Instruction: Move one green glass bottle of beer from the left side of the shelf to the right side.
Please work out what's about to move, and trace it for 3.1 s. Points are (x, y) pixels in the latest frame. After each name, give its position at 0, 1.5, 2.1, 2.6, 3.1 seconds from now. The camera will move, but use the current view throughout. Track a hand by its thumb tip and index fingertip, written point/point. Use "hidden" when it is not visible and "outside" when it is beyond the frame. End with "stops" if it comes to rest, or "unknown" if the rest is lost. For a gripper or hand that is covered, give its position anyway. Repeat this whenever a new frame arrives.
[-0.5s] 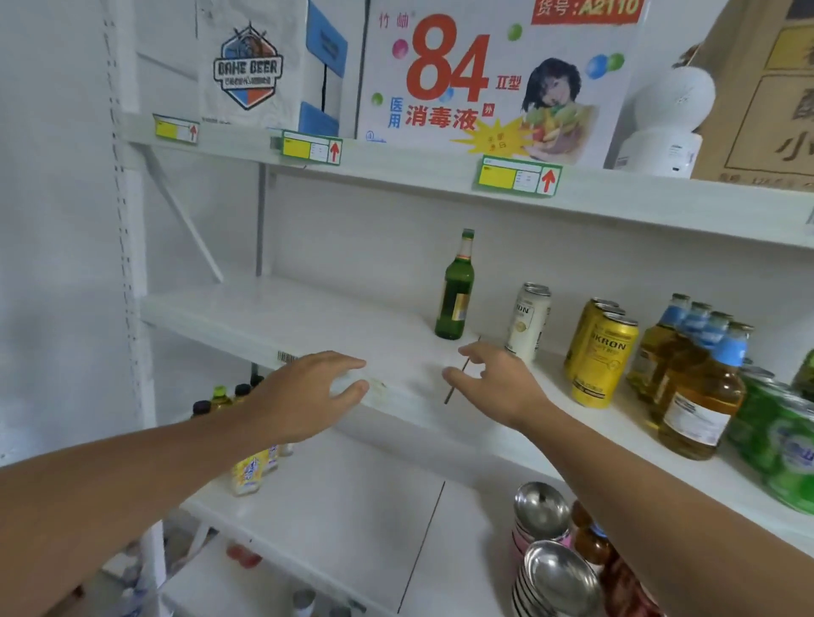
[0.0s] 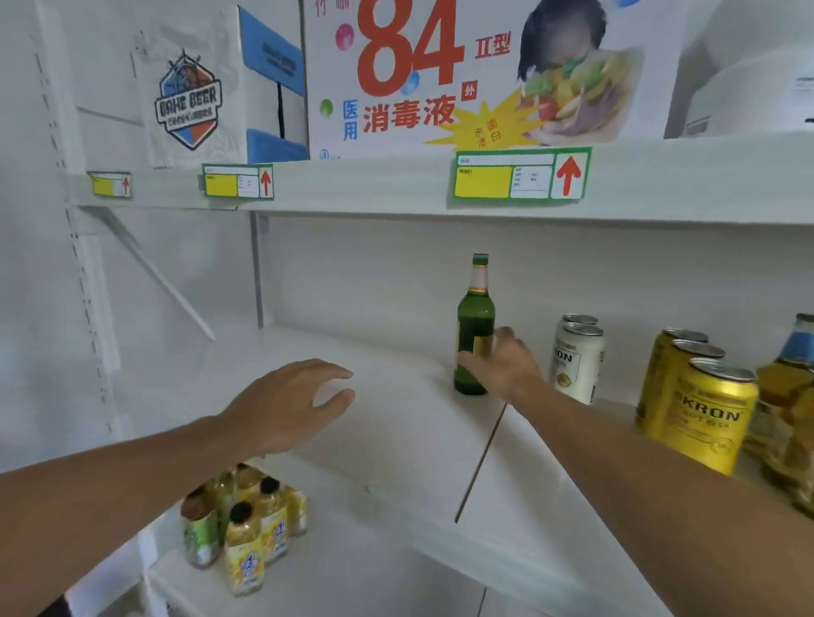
green glass beer bottle: (476, 328) (686, 448) hidden outside outside
left hand: (352, 389)/(352, 373) (529, 488)/(532, 454) outside outside outside
right hand: (460, 356)/(489, 342) (621, 461)/(676, 424) unknown

